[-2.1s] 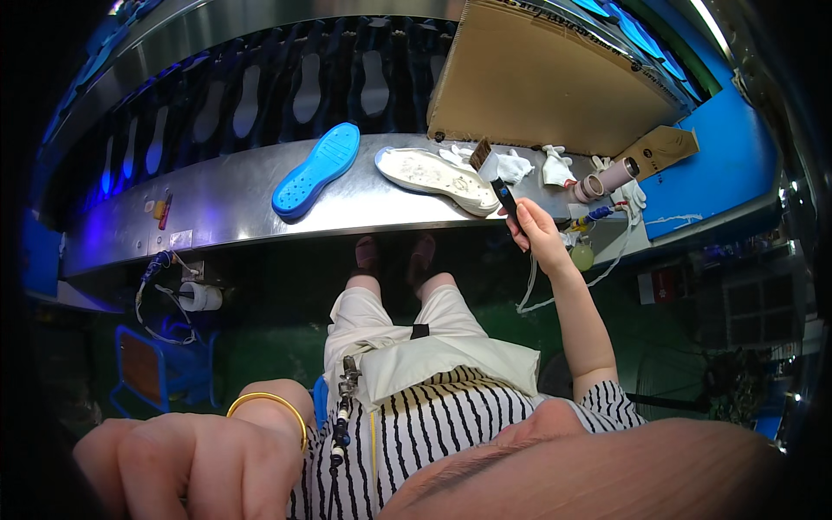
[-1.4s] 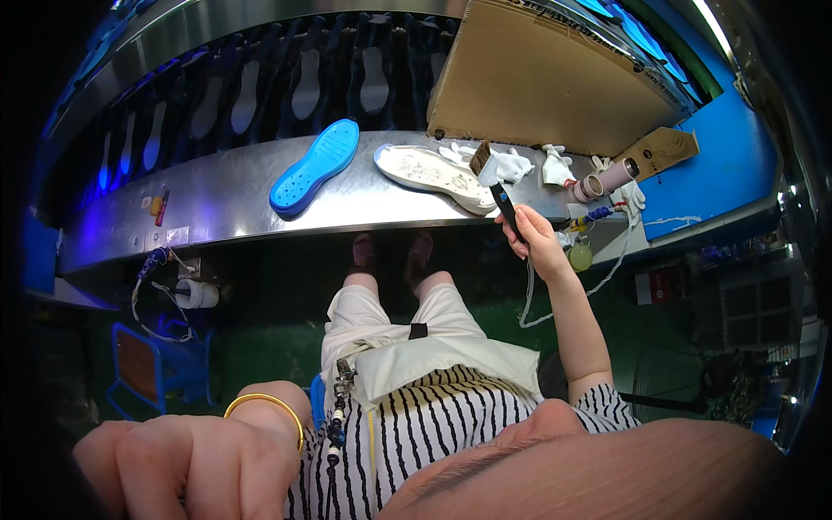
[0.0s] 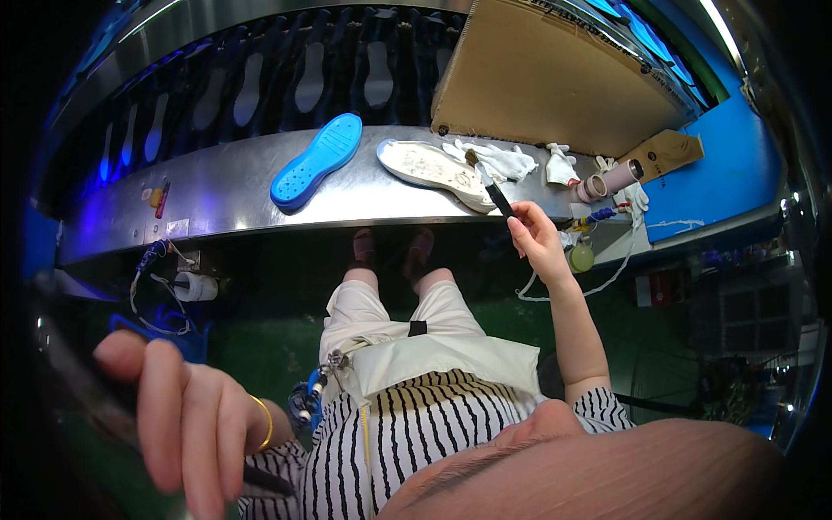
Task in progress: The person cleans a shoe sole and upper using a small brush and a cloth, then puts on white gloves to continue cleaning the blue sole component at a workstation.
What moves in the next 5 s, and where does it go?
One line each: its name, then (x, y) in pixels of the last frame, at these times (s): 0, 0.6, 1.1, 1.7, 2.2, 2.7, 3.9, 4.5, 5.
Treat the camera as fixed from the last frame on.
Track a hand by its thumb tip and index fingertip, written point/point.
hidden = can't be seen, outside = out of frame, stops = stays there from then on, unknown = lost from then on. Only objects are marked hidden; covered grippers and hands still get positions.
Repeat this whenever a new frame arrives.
black-handled brush with tube: (497, 198) (493, 190) (472, 178) (468, 189) (451, 213) (437, 224) (440, 229) stops
smartphone in dark case: (114, 413) (215, 384) (244, 424) (293, 436) hidden hidden hidden hidden hidden
left hand: (97, 400)/(114, 290) (175, 361)/(234, 335) (222, 402)/(264, 404) (305, 420)/(301, 434) (330, 287)/(333, 278) (450, 237)/(453, 233) (440, 229)/(445, 224) stops
right hand: (511, 221)/(508, 213) (505, 210)/(500, 202) (487, 196)/(482, 190) (484, 206)/(479, 203) (471, 235)/(469, 229) (458, 249)/(452, 252) (453, 254)/(455, 248) (454, 255)/(456, 252) (453, 257)/(457, 257)

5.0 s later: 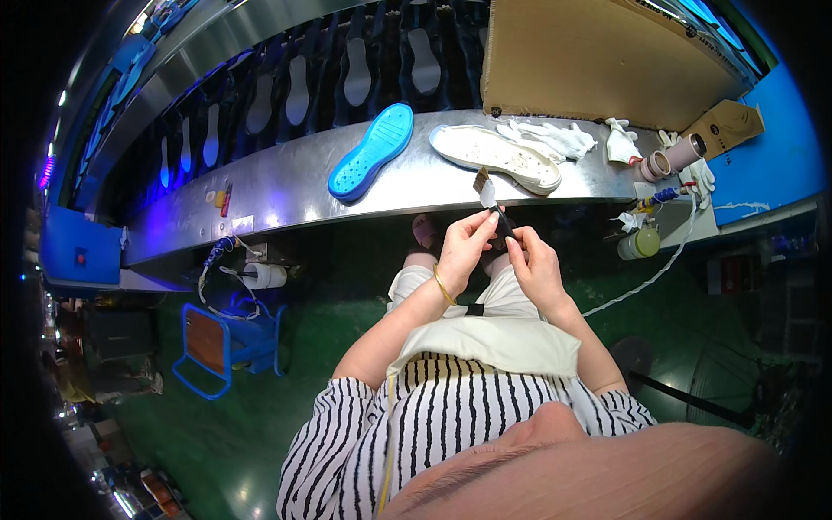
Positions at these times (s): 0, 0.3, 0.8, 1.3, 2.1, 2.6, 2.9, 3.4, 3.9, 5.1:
left hand: (492, 213)/(504, 213) (483, 201)/(484, 219) (478, 203)/(483, 221) (481, 204)/(481, 226) (474, 202)/(488, 215) (484, 215)/(491, 217) (482, 218)/(495, 212) (489, 214)/(494, 211) (488, 214)/(494, 209) (474, 206)/(487, 201)
right hand: (509, 243)/(514, 243) (510, 243)/(515, 238) (510, 247)/(515, 237) (503, 243)/(519, 247) (508, 237)/(523, 242) (503, 249)/(519, 253) (508, 250)/(512, 267) (505, 248)/(512, 262) (503, 247)/(508, 260) (506, 228)/(507, 250)

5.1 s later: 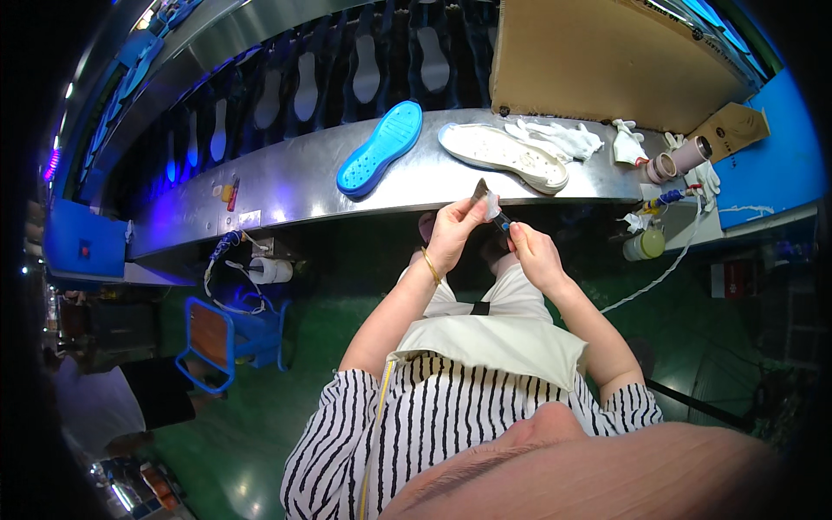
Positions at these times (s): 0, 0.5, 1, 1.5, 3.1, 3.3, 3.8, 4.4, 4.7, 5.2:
black-handled brush with tube: (501, 221) (499, 222) (500, 225) (502, 217) (504, 220) (509, 231) (508, 232) (485, 206) (476, 196) (471, 193)
left hand: (482, 203)/(495, 198) (484, 207)/(494, 204) (486, 208)/(493, 200) (466, 196)/(485, 206) (482, 210)/(489, 215) (486, 208)/(490, 214) (487, 214)/(488, 208) (472, 192)/(480, 191) (467, 186)/(480, 183) (469, 186)/(477, 183)
right hand: (513, 225)/(514, 247) (512, 228)/(511, 247) (512, 229)/(510, 256) (515, 220)/(511, 244) (520, 233)/(515, 219) (525, 235)/(519, 226) (522, 242)/(517, 230) (489, 271)/(480, 263) (552, 199)/(566, 183) (481, 219)/(483, 220)

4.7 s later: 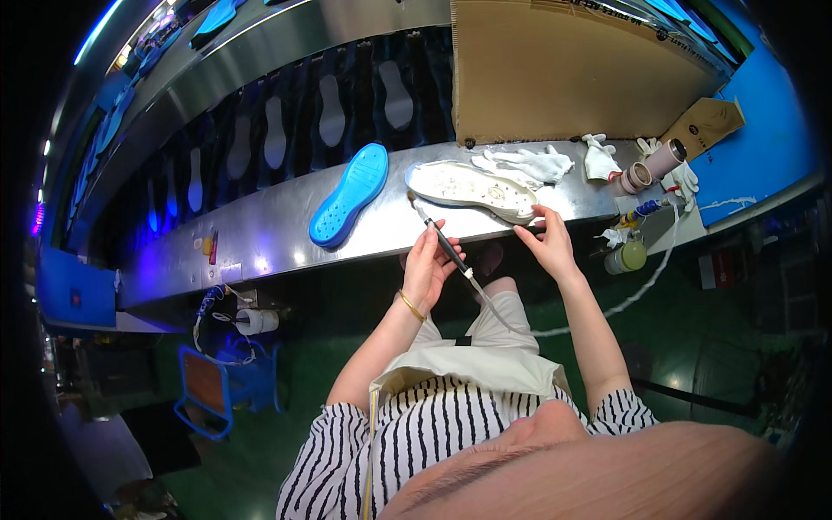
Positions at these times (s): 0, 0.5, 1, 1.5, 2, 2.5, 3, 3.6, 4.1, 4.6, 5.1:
black-handled brush with tube: (441, 239) (435, 238) (453, 210) (467, 210) (443, 192) (438, 200) (447, 228) (462, 219) (488, 231) stops
small yellow rubber block: (207, 246) (207, 246) (209, 234) (211, 220) (215, 206) (439, 242) (459, 283) (519, 244) (590, 276) (640, 236) (640, 235)
left hand: (430, 231)/(443, 225) (431, 232)/(439, 226) (214, 247)/(206, 246) (213, 254)/(205, 257) (212, 198)/(206, 205) (419, 227)/(425, 227) (457, 249)/(468, 242) (466, 235)/(473, 238) (499, 244)/(501, 249) (502, 241)/(505, 246) (506, 240)/(509, 246)
right hand: (518, 230)/(531, 211) (447, 262)/(451, 262) (466, 233)/(471, 239) (479, 227)/(477, 237) (451, 232)/(453, 205) (449, 248)/(453, 242) (467, 282)/(460, 286) (516, 250)/(513, 242) (564, 283)/(567, 268) (634, 238)/(641, 235) (631, 235)/(638, 238)

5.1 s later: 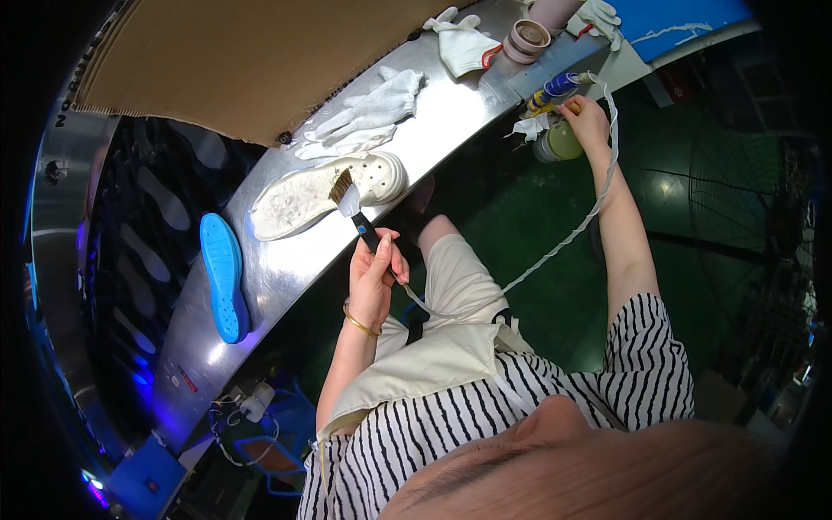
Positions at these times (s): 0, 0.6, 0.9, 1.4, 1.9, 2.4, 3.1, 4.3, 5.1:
black-handled brush with tube: (365, 230) (369, 230) (363, 228) (355, 231) (349, 234) (348, 234) (362, 220) (363, 218) (370, 226)
small yellow rubber block: (571, 105) (565, 107) (562, 105) (559, 104) (554, 104) (556, 102) (395, 197) (377, 198) (377, 207)
left hand: (386, 236)/(396, 236) (389, 237)/(399, 234) (384, 236)/(393, 233) (377, 239)/(390, 234) (366, 242)/(384, 236) (363, 240)/(381, 234) (378, 226)/(392, 229) (384, 229)/(393, 226) (393, 235)/(399, 241)
right hand: (559, 108)/(570, 107) (561, 108)/(568, 104) (559, 107)/(568, 104) (560, 105)/(568, 102) (561, 106)/(565, 103) (563, 96)/(569, 93) (389, 206)/(392, 199) (363, 200)/(374, 195) (365, 207)/(382, 200)

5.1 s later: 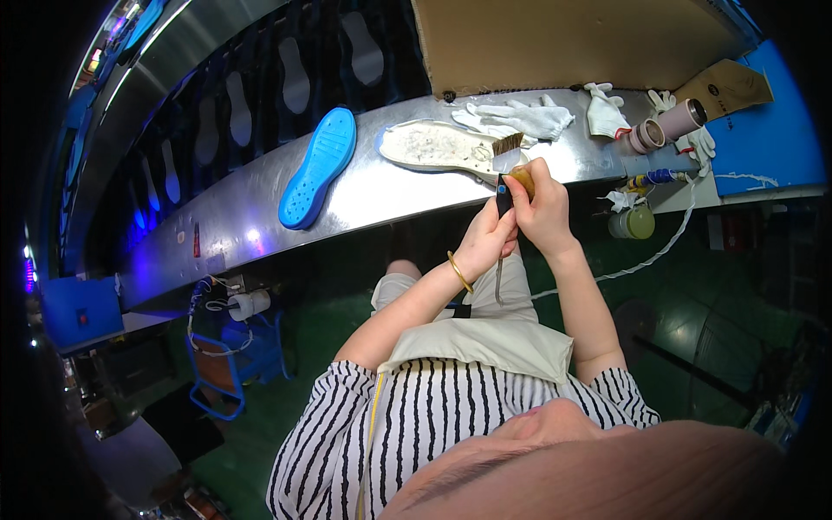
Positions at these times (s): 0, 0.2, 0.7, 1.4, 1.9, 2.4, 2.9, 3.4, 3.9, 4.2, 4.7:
small yellow rubber block: (521, 181) (531, 180) (524, 180) (532, 177) (523, 176) (525, 181) (527, 184) (520, 179) (524, 178) (518, 175) (543, 187)

